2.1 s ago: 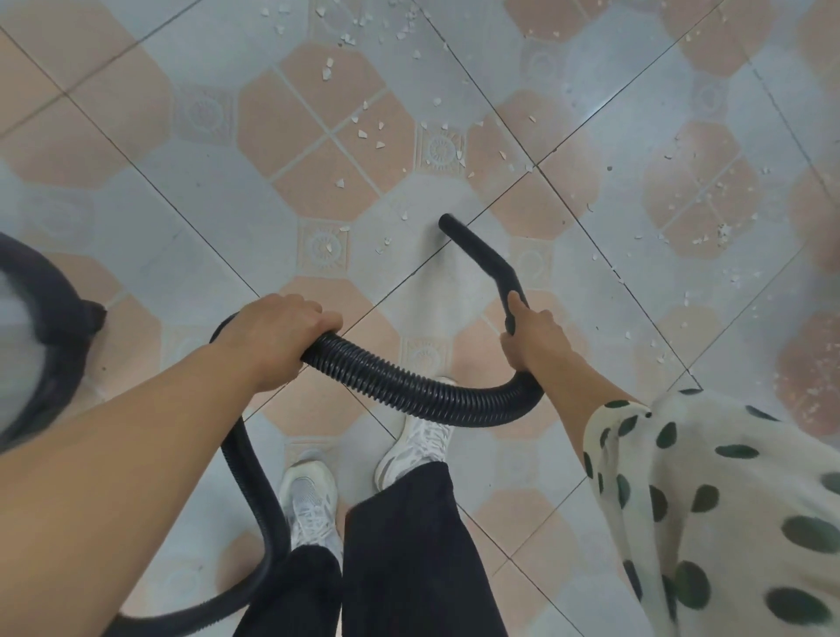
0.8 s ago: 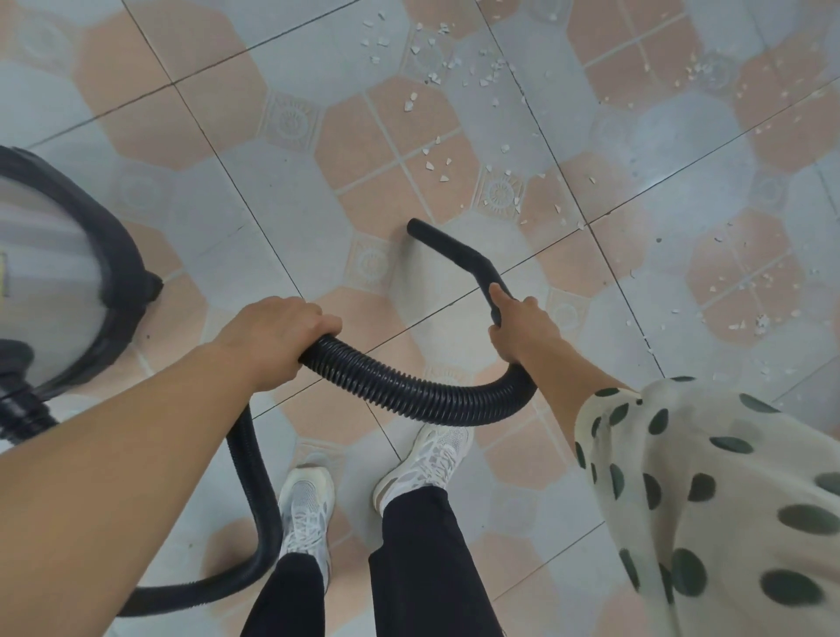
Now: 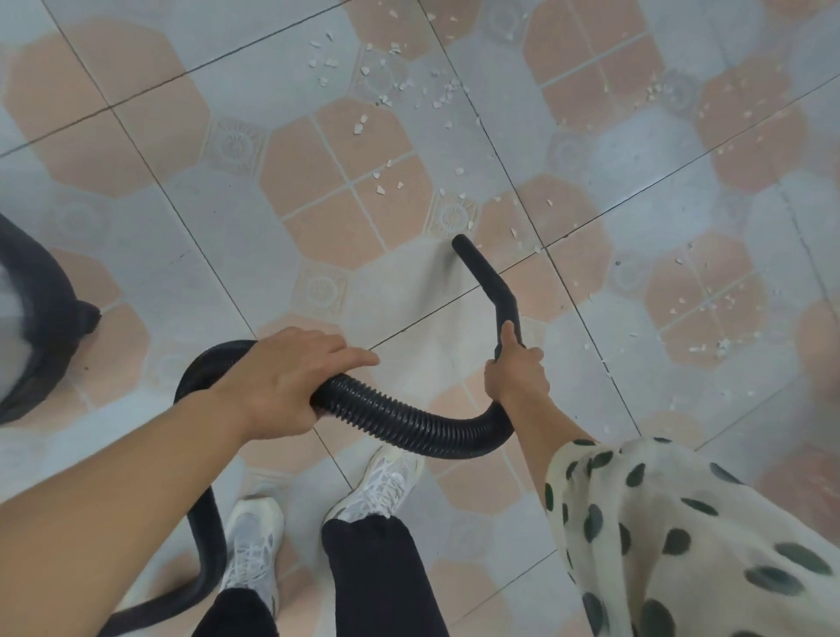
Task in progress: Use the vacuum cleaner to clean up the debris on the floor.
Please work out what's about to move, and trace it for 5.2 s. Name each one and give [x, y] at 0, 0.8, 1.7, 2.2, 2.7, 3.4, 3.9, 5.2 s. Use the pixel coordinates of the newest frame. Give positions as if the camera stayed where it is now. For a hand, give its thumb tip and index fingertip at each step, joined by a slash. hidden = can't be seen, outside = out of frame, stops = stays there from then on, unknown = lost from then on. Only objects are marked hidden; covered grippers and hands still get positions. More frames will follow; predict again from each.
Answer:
black vacuum hose with nozzle: [413, 429] [448, 383] [386, 311] [362, 296] [322, 291] [409, 238] [465, 171] [466, 57]
left hand: [325, 408]/[374, 365] [398, 350]/[418, 344] [324, 277]/[349, 267] [300, 257]/[327, 248] [246, 252]/[275, 245] [344, 201]/[367, 194] [408, 139]/[428, 131] [417, 11]/[434, 1]
right hand: [498, 362]/[514, 318] [512, 353]/[511, 352] [459, 285]/[476, 284] [439, 269]/[453, 265] [394, 251]/[413, 247] [486, 210]/[506, 208] [528, 142]/[539, 143] [515, 21]/[526, 18]

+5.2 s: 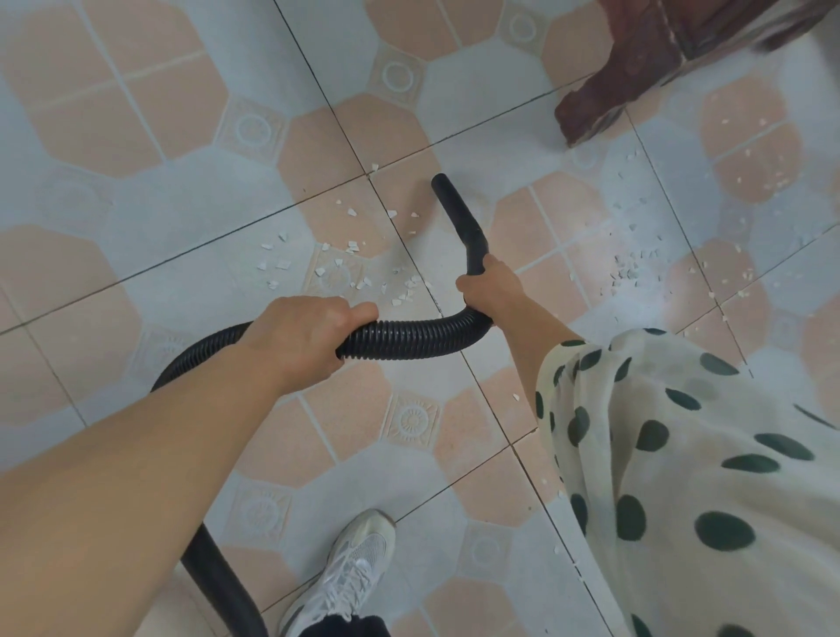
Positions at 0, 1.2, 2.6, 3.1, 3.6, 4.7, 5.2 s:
black vacuum hose with nozzle: [409, 339] [248, 394] [293, 479] [256, 490] [224, 445] [250, 593] [276, 545]
left hand: [347, 332]/[368, 316] [140, 376]/[178, 360] [183, 494]/[219, 475] [137, 515]/[173, 495] [91, 475]/[124, 457] [122, 611]/[159, 603] [161, 561]/[199, 550]
right hand: [467, 282]/[480, 264] [321, 327]/[345, 310] [354, 396]/[369, 370] [317, 401]/[336, 365] [296, 360]/[315, 332] [331, 515]/[355, 479] [351, 471]/[369, 441]

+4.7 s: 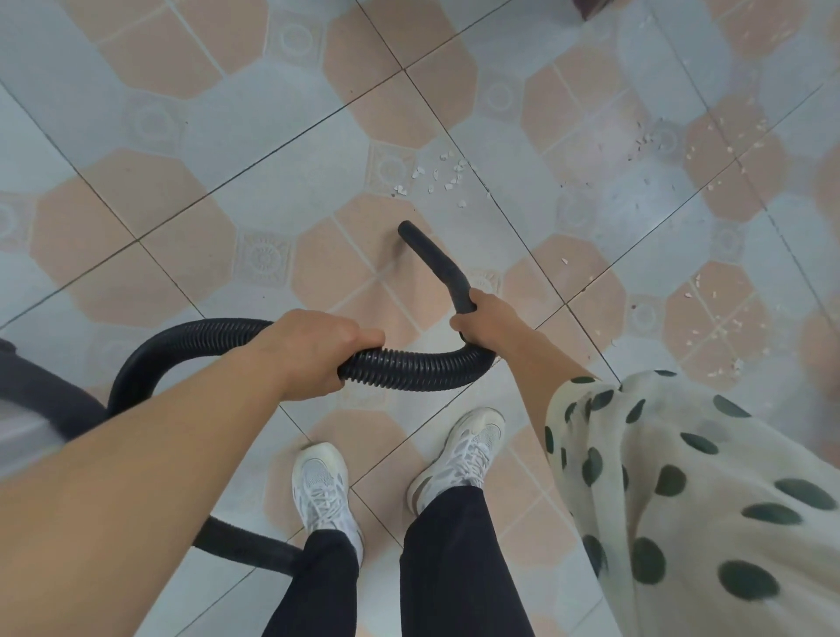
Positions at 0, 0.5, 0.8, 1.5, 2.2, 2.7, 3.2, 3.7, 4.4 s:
black vacuum hose with nozzle: [413, 370] [424, 338] [448, 329] [495, 345] [492, 299] [495, 345] [524, 400] [559, 404] [577, 468]
left hand: [341, 362]/[366, 353] [357, 331]/[381, 322] [387, 318]/[408, 310] [444, 328]/[466, 322] [446, 291]/[466, 282] [444, 324]/[465, 321] [488, 368]/[510, 370] [530, 382]/[549, 382] [567, 440]/[582, 443]
right hand: [455, 322]/[463, 304] [463, 290]/[469, 274] [489, 280]/[496, 265] [538, 301]/[542, 290] [530, 250]/[534, 237] [537, 302]/[542, 291] [581, 378]/[588, 368] [611, 377]/[623, 364] [623, 441]/[631, 421]

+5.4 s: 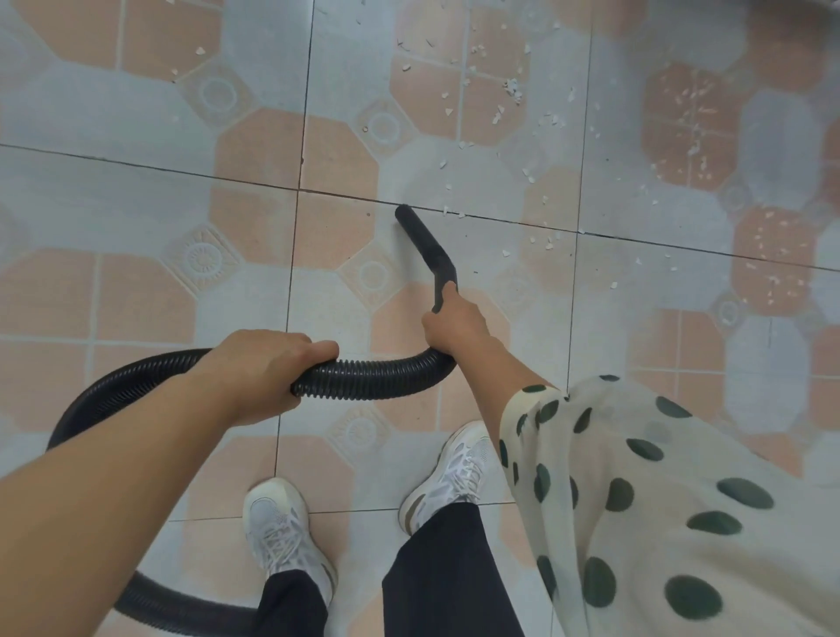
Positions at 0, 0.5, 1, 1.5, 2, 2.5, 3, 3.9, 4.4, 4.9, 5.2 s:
black vacuum hose with nozzle: [371, 380] [423, 386] [469, 385] [456, 352] [469, 370] [504, 406] [576, 371] [556, 291] [588, 318] [617, 355] [640, 350]
left hand: [301, 370]/[325, 361] [365, 371]/[390, 361] [422, 370]/[447, 363] [407, 350]/[428, 338] [423, 361]/[448, 352] [467, 388]/[490, 383] [548, 355]/[568, 348] [536, 263]/[555, 259] [571, 274]/[591, 276] [613, 306]/[633, 310] [638, 307]/[657, 311]
right hand: [437, 316]/[451, 283] [491, 335]/[505, 308] [525, 333]/[535, 307] [508, 292]/[522, 258] [523, 318]/[533, 288] [561, 363]/[573, 342] [622, 333]/[629, 316] [595, 256]/[602, 238] [632, 301]/[642, 292] [655, 349]/[659, 348] [677, 342]/[686, 336]

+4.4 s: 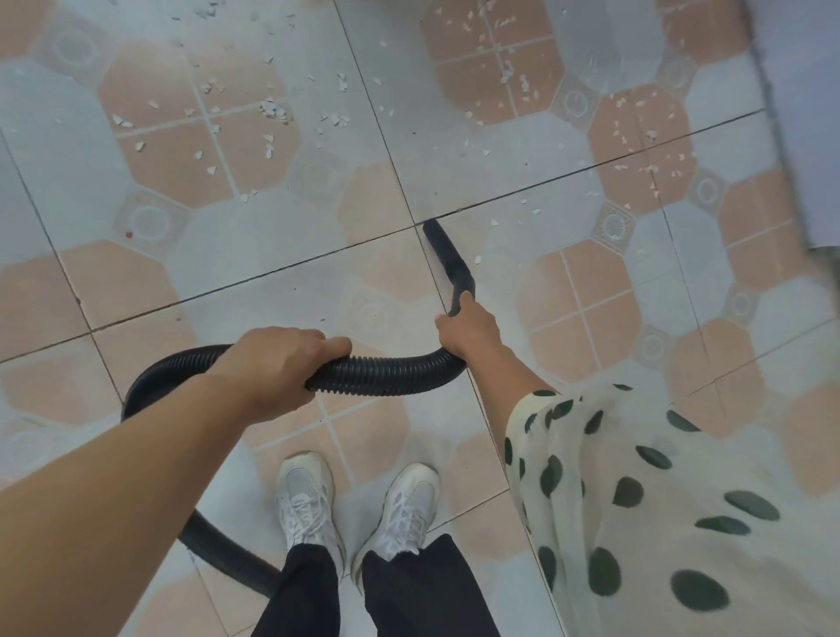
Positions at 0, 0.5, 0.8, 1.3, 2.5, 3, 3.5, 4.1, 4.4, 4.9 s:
black vacuum hose with nozzle: [386, 376] [430, 402] [461, 378] [543, 358] [559, 404] [575, 334] [621, 342] [623, 349] [630, 355] [646, 331]
left hand: [314, 368]/[341, 355] [372, 383]/[399, 373] [409, 362]/[434, 353] [510, 338]/[533, 332] [535, 384]/[555, 378] [549, 320]/[570, 313] [607, 311]/[625, 306] [614, 308]/[632, 309] [620, 314]/[639, 313] [641, 290]/[657, 289]
right hand: [447, 317]/[466, 294] [491, 357]/[507, 343] [517, 334]/[536, 313] [578, 313]/[581, 295] [591, 358]/[599, 336] [604, 290]/[610, 272] [645, 307]/[653, 288] [662, 335]/[667, 331] [669, 343]/[701, 331] [686, 322]/[711, 318]

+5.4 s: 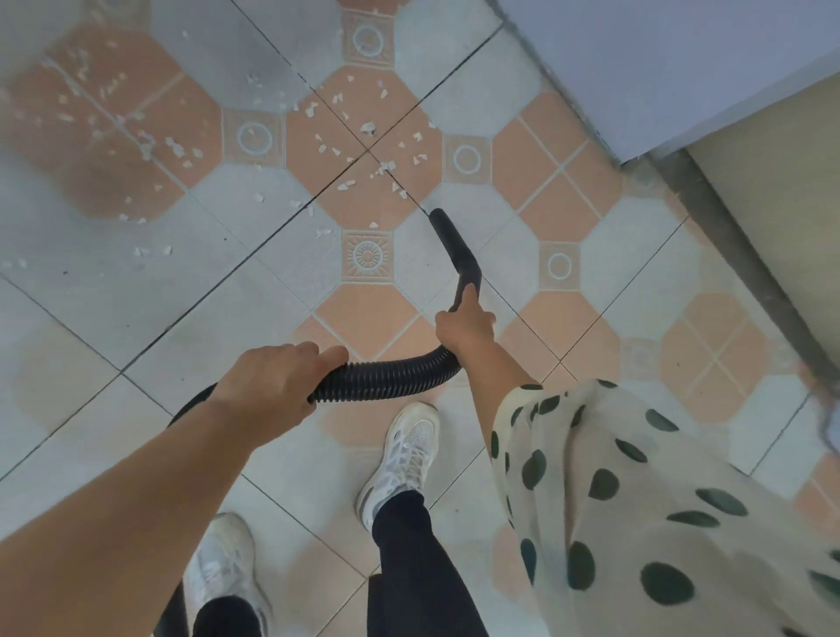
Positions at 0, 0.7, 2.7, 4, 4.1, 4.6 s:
black vacuum hose with nozzle: [385, 380] [385, 378] [404, 337] [355, 337] [345, 335] [374, 287]
left hand: [315, 377]/[338, 353] [319, 373]/[336, 354] [346, 330]/[363, 309] [291, 332]/[310, 307] [278, 333]/[297, 307] [303, 282]/[318, 257]
right hand: [451, 315]/[475, 281] [429, 323]/[452, 271] [445, 293]/[456, 250] [409, 291]/[425, 242] [400, 288]/[417, 240] [434, 244]/[449, 224]

